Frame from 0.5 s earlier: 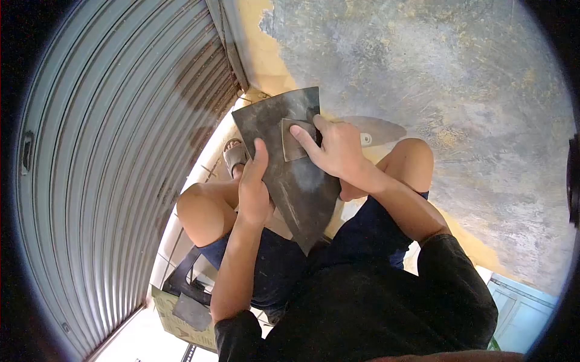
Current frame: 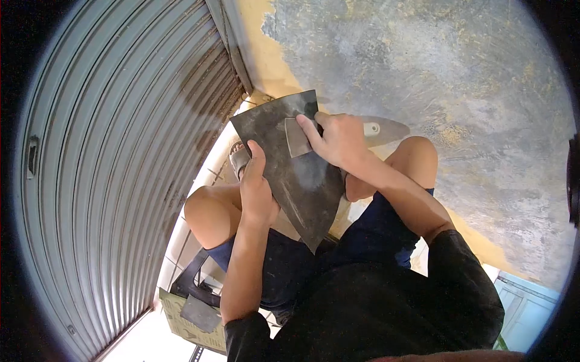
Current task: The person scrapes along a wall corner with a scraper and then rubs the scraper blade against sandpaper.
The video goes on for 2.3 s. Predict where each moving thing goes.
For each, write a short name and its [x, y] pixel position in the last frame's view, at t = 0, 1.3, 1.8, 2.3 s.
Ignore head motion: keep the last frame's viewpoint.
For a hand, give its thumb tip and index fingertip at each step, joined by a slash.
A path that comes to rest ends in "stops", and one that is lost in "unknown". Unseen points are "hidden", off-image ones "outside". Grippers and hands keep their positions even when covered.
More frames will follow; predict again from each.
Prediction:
dark sandpaper sheet: [292, 168] [281, 183] stops
metal scraper with white handle: [321, 133] [305, 150] [302, 160] [305, 156]
left hand: [251, 142]/[281, 132] [249, 149]/[278, 148] [251, 147]/[276, 144] [253, 144]/[279, 142]
right hand: [301, 124]/[321, 134] [288, 144]/[308, 153] [285, 152]/[306, 156] [287, 151]/[310, 158]

